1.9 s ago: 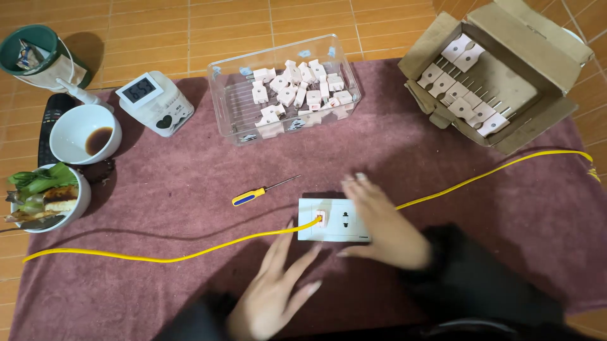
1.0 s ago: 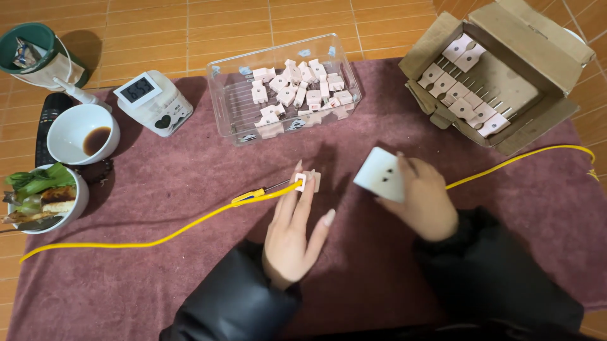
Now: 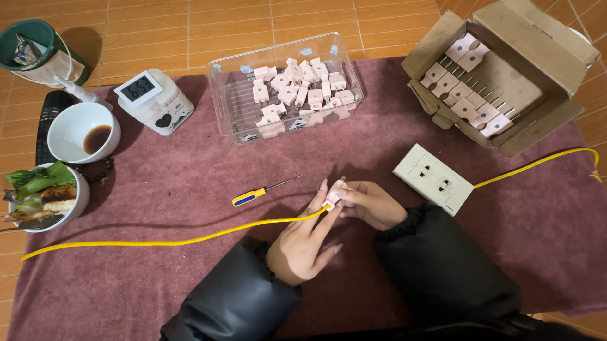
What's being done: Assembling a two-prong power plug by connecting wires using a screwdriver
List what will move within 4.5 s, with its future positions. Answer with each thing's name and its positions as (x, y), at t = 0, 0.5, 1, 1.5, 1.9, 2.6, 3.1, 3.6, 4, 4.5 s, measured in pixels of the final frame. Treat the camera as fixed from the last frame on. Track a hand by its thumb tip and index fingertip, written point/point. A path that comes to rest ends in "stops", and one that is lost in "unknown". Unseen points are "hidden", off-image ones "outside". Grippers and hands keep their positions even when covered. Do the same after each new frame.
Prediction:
yellow and blue screwdriver: (263, 190) (263, 190) (270, 180) (279, 200) (280, 201) (287, 203) (285, 201) (285, 196) (285, 198) (285, 201)
yellow electrical cable: (180, 243) (177, 232) stops
pink two-prong plug body: (334, 196) (341, 191) (342, 180) (342, 184) (337, 185) (337, 187) stops
left hand: (338, 247)/(341, 205) (265, 203)/(263, 181) (266, 191)/(272, 178) (279, 206)/(277, 198) (279, 206)/(280, 198) (279, 198)/(288, 205) (285, 198)/(287, 191) (284, 200)/(288, 189) (279, 196)/(287, 195) (282, 200)/(286, 197)
right hand: (342, 193)/(334, 192) (345, 193)/(333, 180) (350, 175)/(330, 166) (352, 178)/(338, 169) (348, 179)/(333, 170) (337, 190)/(338, 175) (335, 192)/(338, 175) stops

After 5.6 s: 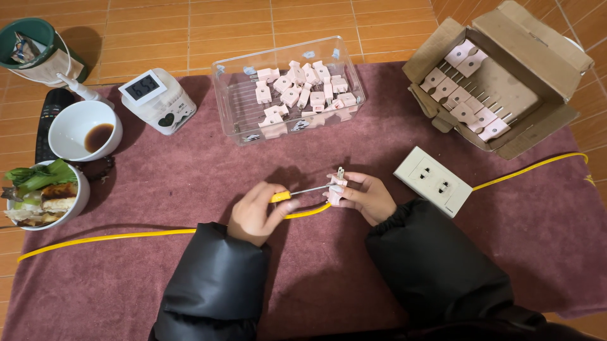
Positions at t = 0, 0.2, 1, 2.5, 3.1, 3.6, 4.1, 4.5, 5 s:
yellow and blue screwdriver: (287, 195) (297, 209) (306, 240) (304, 234) (286, 203) stops
pink two-prong plug body: (337, 189) (335, 191) (336, 203) (357, 171) stops
small metal plug prong: hidden hidden hidden (334, 182) (335, 193) stops
left hand: (290, 203)/(284, 195) (299, 214)/(290, 206) (306, 233)/(302, 229) (303, 224)/(299, 220) (288, 211)/(290, 196) (287, 208)/(292, 198) (278, 197)/(282, 192) (286, 205)/(287, 198) (285, 208)/(289, 201)
right hand: (335, 190)/(334, 175) (335, 190)/(332, 178) (333, 197)/(327, 191) (337, 191)/(338, 184) stops

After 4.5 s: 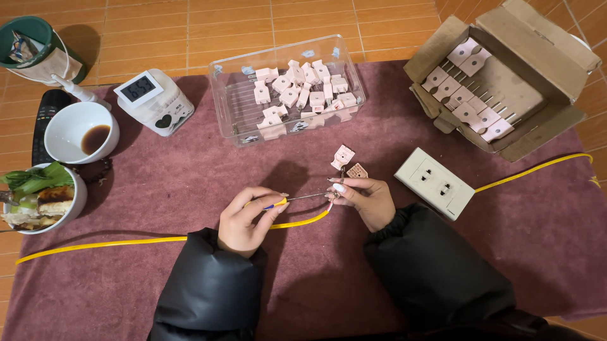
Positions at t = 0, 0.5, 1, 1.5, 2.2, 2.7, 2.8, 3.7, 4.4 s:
yellow and blue screwdriver: (285, 201) (287, 204) (285, 205) (285, 204) (297, 229) (285, 212) (285, 222) (298, 241) (297, 241)
pink two-prong plug body: (358, 172) (358, 172) (358, 172) (358, 172) (358, 172) (358, 172) (358, 172) (352, 175) (352, 184)
small metal plug prong: (335, 194) (335, 196) (334, 198) (333, 198) (330, 190) (336, 182) (334, 186) (313, 228) (313, 228)
left hand: (285, 208)/(285, 201) (284, 211)/(287, 204) (285, 208)/(285, 199) (282, 208)/(286, 201) (291, 230)/(289, 220) (286, 216)/(281, 204) (296, 225)/(294, 212) (303, 235)/(307, 227) (303, 236)/(308, 227)
right hand: (339, 187)/(338, 179) (339, 188)/(338, 181) (336, 190)/(336, 183) (335, 190)/(336, 182) (338, 186)/(338, 183) (353, 178)/(353, 172) (340, 194)/(341, 188) (337, 192)/(347, 161) (345, 192)/(350, 167)

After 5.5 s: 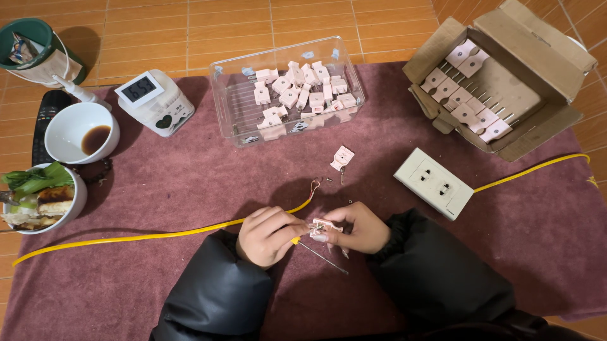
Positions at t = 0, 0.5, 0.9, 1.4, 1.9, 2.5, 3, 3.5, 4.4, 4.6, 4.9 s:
yellow and blue screwdriver: (298, 242) (292, 229) (295, 231) (295, 201) (301, 212) (302, 208) (301, 205) (304, 203) (299, 205) (301, 210) (292, 209)
pink two-prong plug body: (324, 229) (324, 231) (320, 239) (348, 182) (345, 186) (346, 185) (346, 185) (347, 184) (359, 175) (355, 176) (354, 176)
small metal plug prong: (315, 227) (312, 226) (327, 198) (342, 170) (340, 173) (340, 173) (341, 173) (341, 172) (362, 160) (358, 161) (355, 161)
left hand: (299, 238)/(306, 230) (306, 228)/(310, 222) (307, 231)/(303, 227) (297, 212)/(294, 199) (297, 219)/(298, 211) (297, 216)/(302, 209) (295, 212)/(298, 194) (305, 216)/(308, 201) (297, 209)/(299, 200) (303, 211)/(299, 202) (295, 206)/(289, 205)
right hand: (321, 236)/(326, 241) (319, 234)/(326, 241) (321, 243)/(323, 250) (342, 185)/(343, 173) (342, 188)/(343, 174) (343, 188)/(344, 176) (342, 186)/(345, 187) (343, 187)/(345, 184) (359, 168)/(351, 174) (356, 168)/(347, 174) (354, 167)/(345, 172)

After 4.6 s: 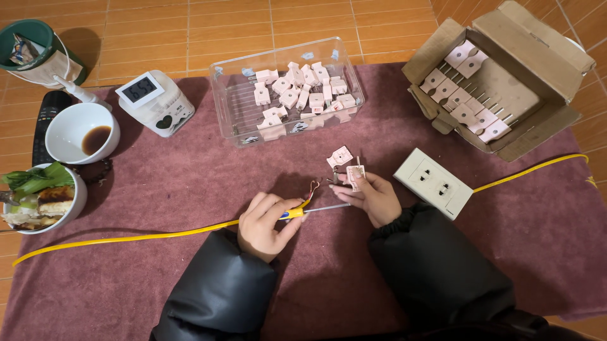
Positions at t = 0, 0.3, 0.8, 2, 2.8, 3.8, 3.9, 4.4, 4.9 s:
pink two-prong plug body: (356, 177) (354, 177) (349, 178) (336, 212) (337, 199) (326, 228) (326, 229) (331, 220) (343, 191)
small metal plug prong: (358, 162) (356, 162) (352, 162) (329, 195) (336, 184) (313, 215) (314, 217) (334, 203) (347, 177)
small metal plug prong: (335, 176) (333, 174) (330, 172) (317, 224) (313, 220) (311, 226) (311, 228) (326, 203) (341, 175)
left hand: (303, 212)/(300, 203) (296, 207)/(290, 206) (296, 209)/(291, 208) (306, 224)/(310, 211) (308, 222)/(304, 225) (310, 226)/(309, 224) (311, 227)/(310, 224) (306, 220)/(305, 203) (300, 217)/(304, 203)
right hand: (356, 169)/(347, 175) (354, 169)/(346, 173) (349, 169)/(340, 175) (338, 212)/(326, 216) (337, 200)/(329, 206) (325, 229)/(327, 238) (323, 233)/(326, 240) (333, 221)/(327, 217) (338, 190)/(342, 178)

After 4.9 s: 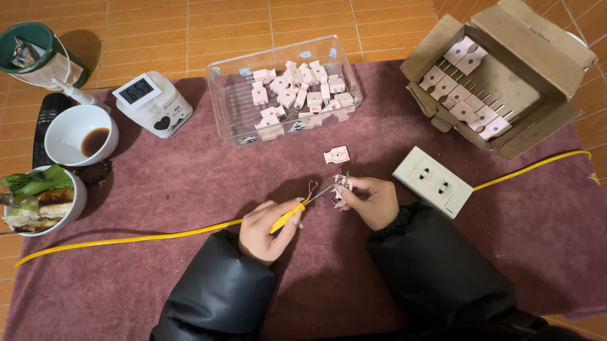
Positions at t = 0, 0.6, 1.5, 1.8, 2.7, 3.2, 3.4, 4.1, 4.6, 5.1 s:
yellow and blue screwdriver: (302, 207) (300, 210) (275, 181) (278, 191) (274, 190) (268, 179) stops
yellow electrical cable: (175, 235) (175, 235) (175, 235) (175, 235) (173, 233) (170, 225) stops
pink two-prong plug body: (342, 190) (343, 190) (355, 167) (345, 170) (338, 175) (350, 173) (341, 175) (327, 205) (327, 204) (335, 193)
pink plug cover half: (337, 154) (337, 154) (337, 154) (337, 154) (332, 157) (332, 174) (331, 171) (312, 218) (312, 217) (326, 216)
small metal plug prong: (346, 176) (347, 177) (367, 154) hidden hidden (353, 155) (347, 162) (325, 188) (327, 186) (339, 175)
small metal plug prong: (340, 174) (341, 173) (359, 151) hidden hidden (346, 156) (339, 164) (316, 191) (319, 189) (330, 176)
left hand: (298, 217)/(302, 203) (294, 216)/(299, 209) (273, 196)/(277, 179) (277, 202)/(277, 185) (286, 203)/(292, 205) (282, 203)/(281, 191) (284, 205)/(281, 191) (309, 230)/(313, 206) (315, 232)/(314, 208) (313, 251)/(322, 213)
right hand: (337, 189)/(341, 177) (338, 189)/(341, 177) (353, 161)/(345, 161) (344, 162)/(333, 167) (334, 172)/(328, 175) (347, 168)/(345, 171) (339, 170)/(334, 176) (325, 204)/(314, 198) (326, 202)/(315, 197) (333, 190)/(323, 190)

